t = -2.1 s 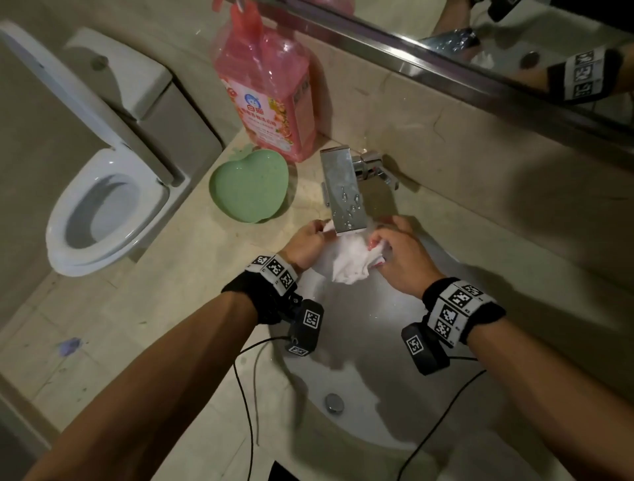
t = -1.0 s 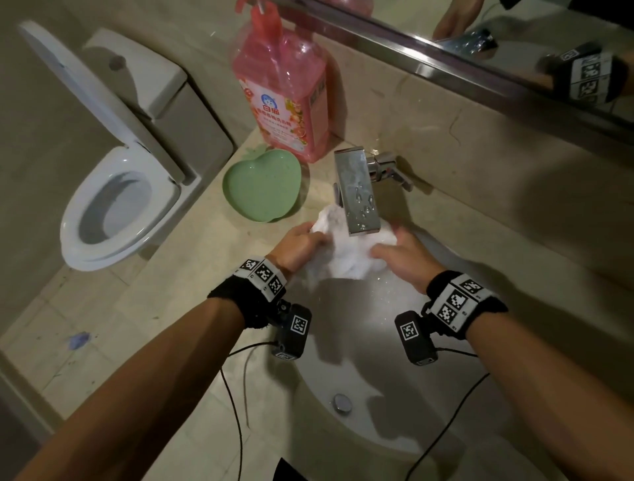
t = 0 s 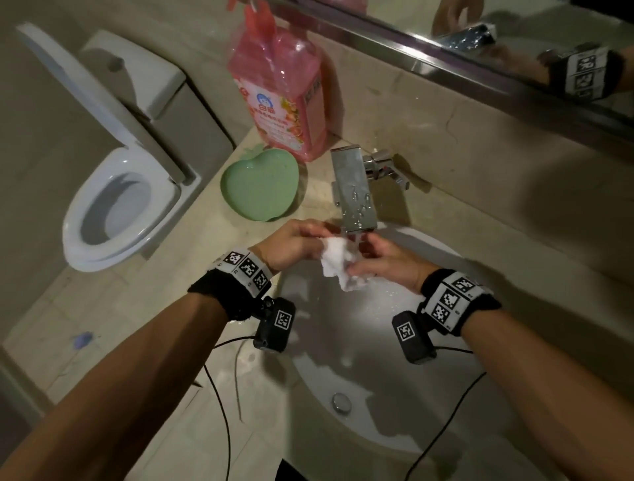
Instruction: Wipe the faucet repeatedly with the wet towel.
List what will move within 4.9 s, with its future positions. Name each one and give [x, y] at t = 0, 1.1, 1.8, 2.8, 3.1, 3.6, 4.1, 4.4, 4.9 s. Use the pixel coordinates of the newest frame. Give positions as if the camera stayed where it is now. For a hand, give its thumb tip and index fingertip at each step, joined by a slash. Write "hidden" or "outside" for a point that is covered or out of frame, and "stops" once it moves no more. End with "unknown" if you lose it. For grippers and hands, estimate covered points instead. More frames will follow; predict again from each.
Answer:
small white towel: [341, 261] [371, 249] [375, 250] [365, 253] [388, 241] [355, 245] [370, 245] [376, 245] [369, 252]
left hand: [322, 250]/[338, 240] [367, 254]/[367, 243] [368, 260]/[363, 240] [343, 238]/[337, 236] [375, 235]/[371, 217] [343, 229]/[348, 237] [364, 269]/[365, 239] [365, 243]/[354, 243] [368, 256]/[363, 249]
right hand: [340, 272]/[341, 243] [357, 277]/[362, 250] [367, 260]/[375, 252] [360, 246]/[371, 226] [372, 248]/[384, 237] [333, 266]/[339, 234] [370, 252]/[363, 224] [361, 267]/[366, 245] [362, 260]/[373, 260]

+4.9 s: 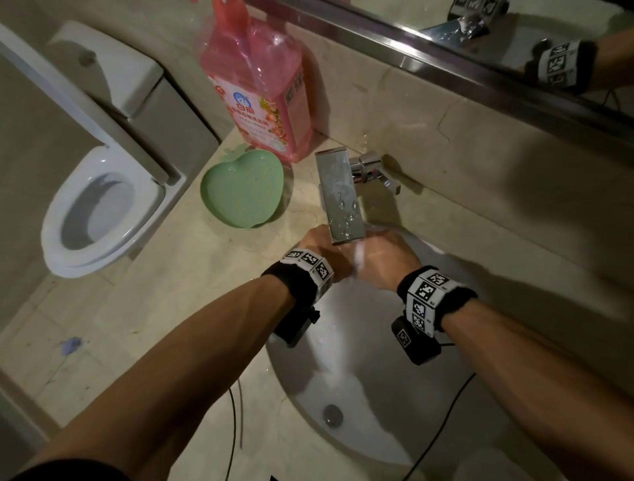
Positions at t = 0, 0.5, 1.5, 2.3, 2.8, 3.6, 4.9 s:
small white towel: [359, 257] [342, 253] [352, 262] [343, 251] [357, 253] [364, 257] [353, 262]
left hand: [357, 261]/[352, 254] [337, 264]/[342, 234] [315, 255]/[333, 237] [338, 285]/[333, 245] [348, 254]/[344, 245] [348, 253]/[344, 216] [328, 255]/[322, 233]
right hand: [352, 265]/[362, 267] [346, 265]/[332, 250] [379, 256]/[361, 246] [344, 260]/[346, 238] [343, 273]/[342, 248] [340, 266]/[354, 248] [366, 248]/[363, 217]

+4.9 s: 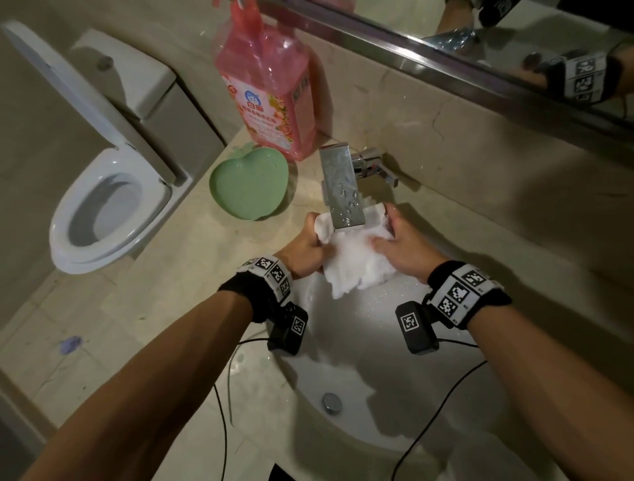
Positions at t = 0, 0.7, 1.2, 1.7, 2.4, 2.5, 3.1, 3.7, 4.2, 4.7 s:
small white towel: [354, 254] [352, 249] [364, 245] [330, 243] [371, 229] [370, 226] [352, 287] [356, 327] [369, 314] [363, 331]
left hand: [329, 247]/[324, 226] [342, 270]/[335, 236] [377, 241]/[368, 240] [331, 254]/[324, 230] [343, 248]/[361, 224] [350, 254]/[360, 221] [322, 285]/[334, 254] [331, 326]/[322, 325] [331, 327]/[356, 288] [343, 338]/[346, 328]
right hand: [366, 240]/[364, 210] [368, 240]/[355, 234] [358, 260]/[360, 240] [335, 259]/[321, 229] [378, 241]/[398, 178] [371, 242]/[389, 183] [341, 314]/[341, 283] [366, 329]/[367, 321] [352, 339]/[351, 315] [346, 358]/[363, 342]

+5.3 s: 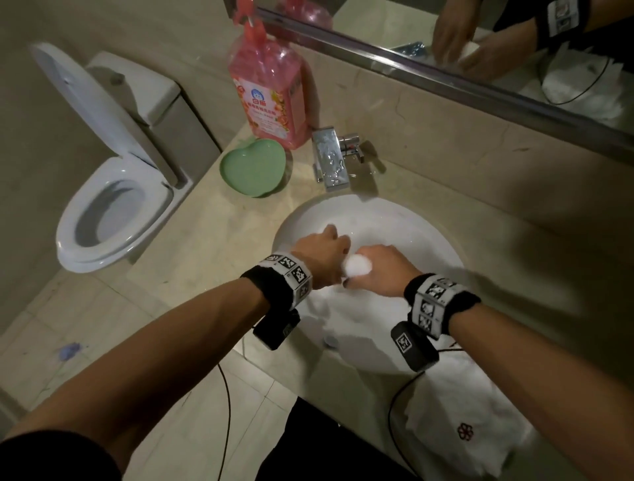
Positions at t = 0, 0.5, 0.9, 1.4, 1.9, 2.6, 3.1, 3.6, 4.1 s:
small white towel: [357, 265] [360, 276] [352, 292] [357, 265] [342, 255] [302, 285] [311, 294] [389, 411] [469, 451]
left hand: [338, 279]/[343, 253] [342, 275]/[345, 265] [337, 299]/[337, 296] [351, 244]/[342, 227] [331, 220]/[333, 210] [296, 218]/[308, 232] [288, 241]/[301, 252] [360, 375]/[363, 372] [435, 418]/[444, 415]
right hand: [344, 283]/[354, 269] [348, 298]/[361, 287] [352, 299]/[362, 297] [342, 274]/[354, 274] [348, 243]/[346, 215] [302, 263]/[327, 257] [336, 282]/[330, 257] [405, 419]/[425, 389] [475, 464]/[508, 444]

